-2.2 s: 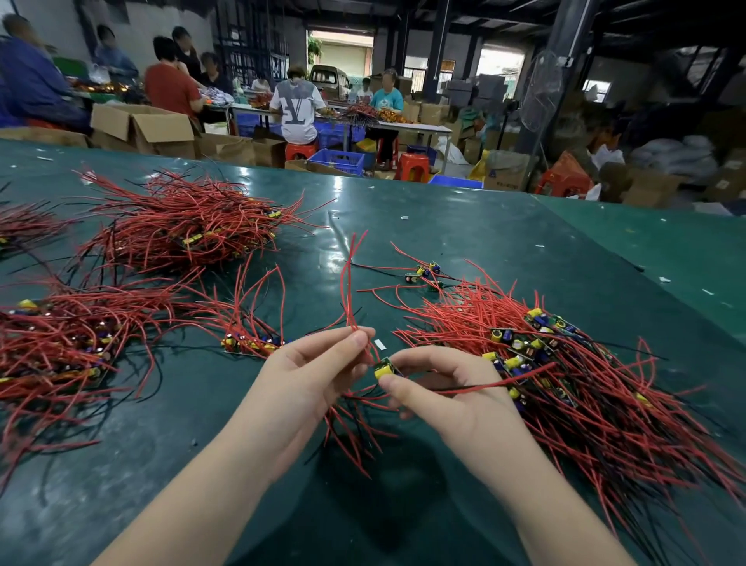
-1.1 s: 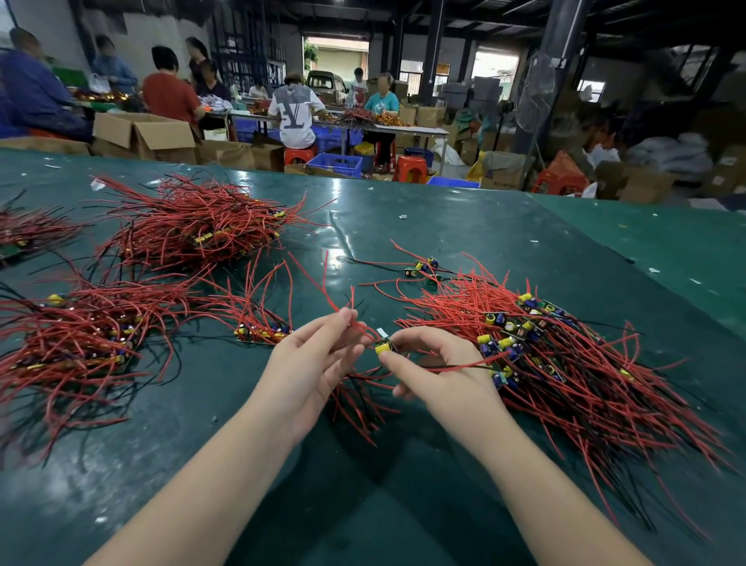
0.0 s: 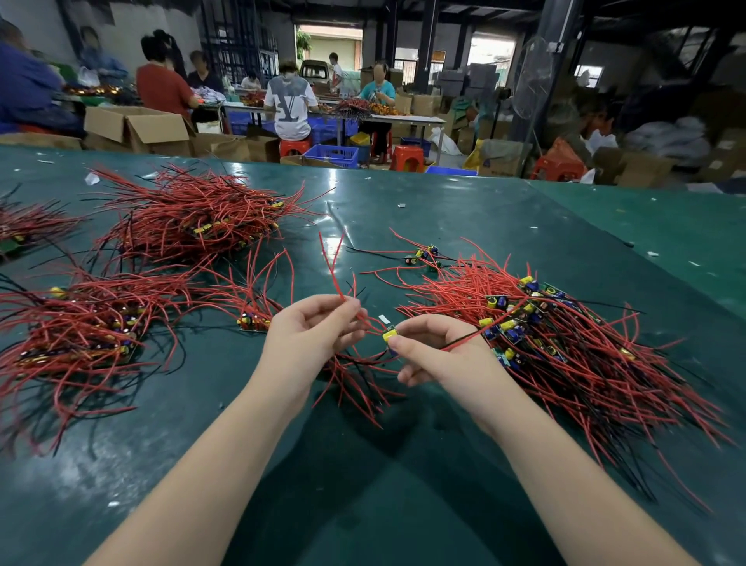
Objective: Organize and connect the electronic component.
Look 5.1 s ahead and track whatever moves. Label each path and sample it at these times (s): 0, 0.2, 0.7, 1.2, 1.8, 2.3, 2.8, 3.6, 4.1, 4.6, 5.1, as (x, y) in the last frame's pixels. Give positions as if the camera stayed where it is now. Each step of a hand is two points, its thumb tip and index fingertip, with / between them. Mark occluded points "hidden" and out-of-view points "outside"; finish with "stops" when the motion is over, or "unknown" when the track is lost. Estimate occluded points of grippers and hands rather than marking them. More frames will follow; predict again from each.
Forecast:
small circuit board with red and black wires: (390, 335) (392, 337) (394, 346) (406, 343) (401, 339) (398, 342) (400, 342) (398, 347) (402, 339) (400, 339) (406, 337)
left hand: (355, 305)/(358, 304) (375, 320)/(377, 311) (377, 331)/(382, 322) (386, 328)/(395, 322) (375, 312)/(395, 313) (358, 304)/(374, 301) (349, 291)/(371, 282) (320, 302)/(329, 301) (315, 299)/(320, 300) (310, 294)/(316, 295) (305, 295)/(308, 296)
right hand: (385, 341)/(389, 337) (387, 340)/(386, 336) (395, 345)/(390, 346) (406, 338)/(398, 342) (403, 336)/(394, 338) (398, 340)/(388, 339) (405, 342)/(392, 342) (392, 353)/(392, 345) (399, 346)/(396, 334) (399, 349)/(394, 334) (408, 343)/(401, 330)

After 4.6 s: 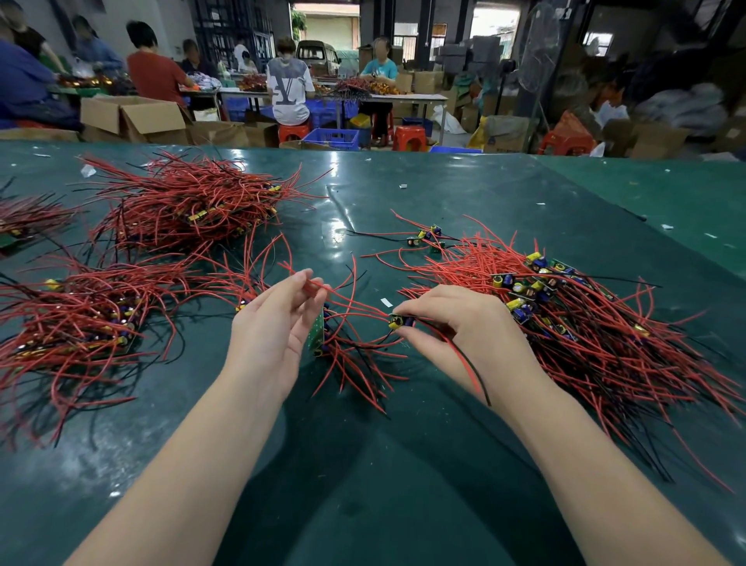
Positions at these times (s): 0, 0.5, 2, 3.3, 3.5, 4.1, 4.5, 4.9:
left hand: (306, 277)/(312, 278) (301, 278)/(304, 279) (287, 263)/(287, 267) (325, 288)/(345, 285) (347, 294)/(356, 293) (336, 275)/(346, 278) (323, 268)/(321, 262) (391, 320)/(396, 309)

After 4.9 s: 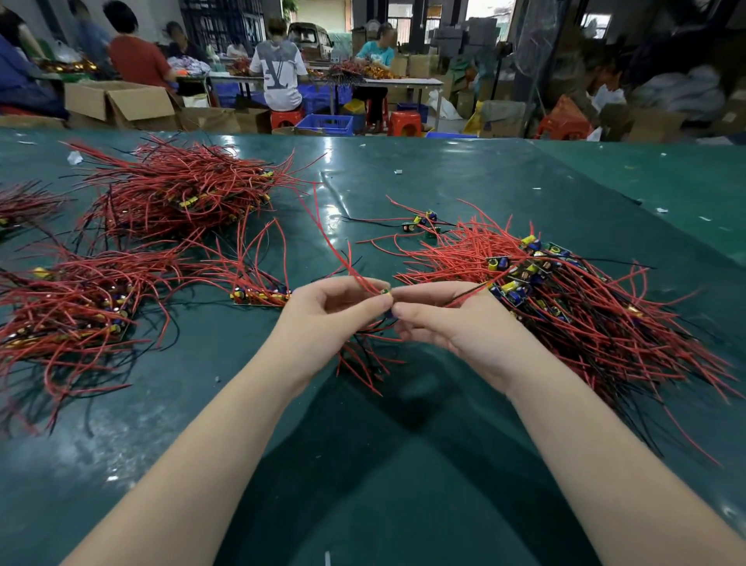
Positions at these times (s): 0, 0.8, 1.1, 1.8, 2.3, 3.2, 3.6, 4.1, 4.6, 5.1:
small circuit board with red and black wires: (390, 301) (394, 289) (395, 285) (394, 281) (396, 289) (397, 283) (400, 285) (388, 285) (391, 284) (385, 281)
left hand: (387, 302)/(392, 291) (389, 294)/(385, 280) (388, 287)/(386, 275) (379, 283)/(382, 273) (393, 297)/(390, 276) (385, 286)/(392, 279) (388, 293)/(393, 285) (383, 290)/(378, 283) (382, 289)/(378, 284) (379, 285)/(377, 282)
right hand: (395, 312)/(385, 298) (409, 292)/(404, 278) (410, 287)/(407, 274) (409, 278)/(410, 280) (418, 285)/(423, 280) (413, 287)/(423, 278) (413, 282)/(427, 276) (421, 280)/(425, 274) (432, 264)/(433, 269) (447, 254)/(450, 258)

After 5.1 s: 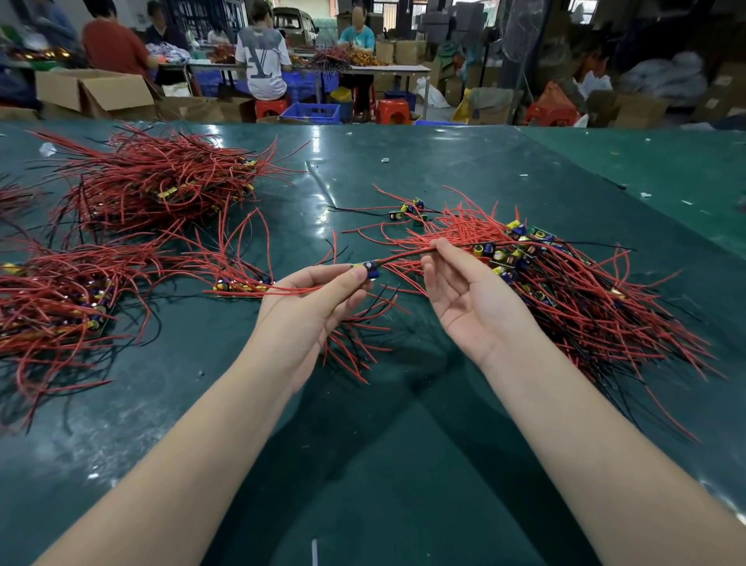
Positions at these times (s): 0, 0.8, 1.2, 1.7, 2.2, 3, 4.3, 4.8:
small circuit board with red and black wires: (368, 270) (366, 269) (367, 261) (353, 255) (352, 257) (393, 254) stops
left hand: (362, 273)/(361, 270) (352, 270)/(356, 266) (351, 266)/(363, 260) (341, 257)/(351, 255) (339, 259)/(347, 256) (349, 257)/(362, 244) (295, 243)/(292, 251) (284, 239)/(283, 246)
right hand: (431, 241)/(433, 244) (462, 221)/(465, 228) (451, 239)/(459, 245) (473, 218)/(472, 226) (493, 209)/(490, 215) (406, 257)/(397, 254) (398, 254)/(400, 248) (398, 253)/(407, 246)

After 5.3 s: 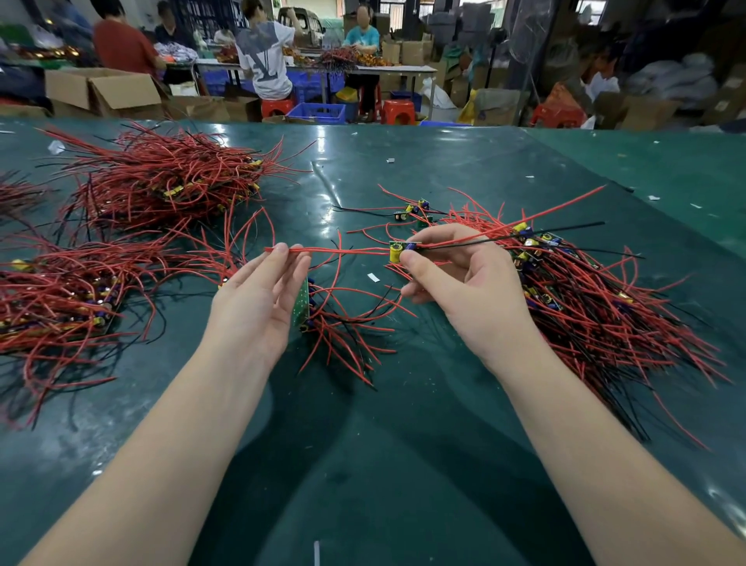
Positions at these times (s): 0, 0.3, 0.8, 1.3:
small circuit board with red and black wires: (401, 251) (410, 245) (423, 237) (535, 220)
left hand: (291, 248)/(285, 253) (291, 239)/(295, 238) (288, 234)/(300, 239) (291, 247)/(308, 249)
right hand: (402, 256)/(408, 247) (416, 245)/(419, 242) (431, 235)/(428, 235) (515, 236)/(518, 227)

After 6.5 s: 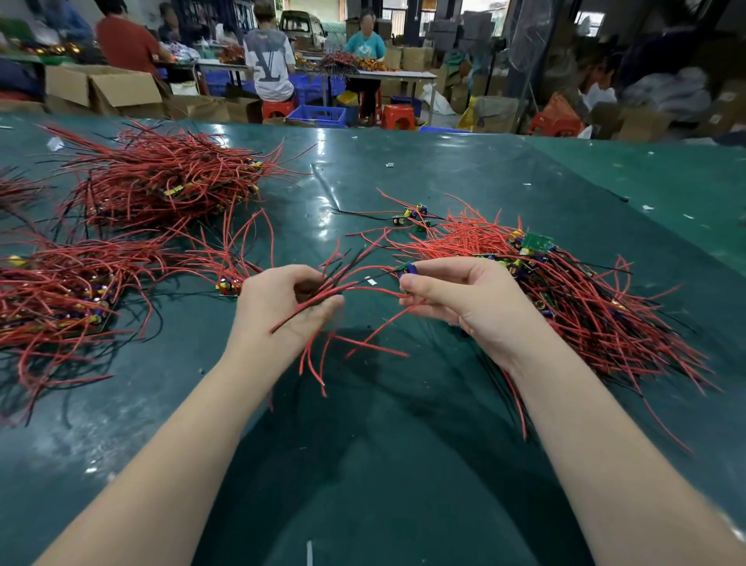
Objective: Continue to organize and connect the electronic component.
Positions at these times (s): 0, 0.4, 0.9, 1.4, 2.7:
small circuit board with red and black wires: (406, 272) (406, 264) (401, 271) (395, 279) (389, 287)
small bunch of wired circuit boards: (312, 301) (286, 295) (305, 328) stops
left hand: (338, 302)/(328, 304) (288, 299)/(272, 280) (306, 237)/(337, 245) (385, 300)/(384, 310) (377, 283)/(383, 280)
right hand: (402, 284)/(403, 273) (400, 279)/(402, 261) (397, 283)/(396, 272) (391, 292)/(389, 266) (385, 310)/(387, 291)

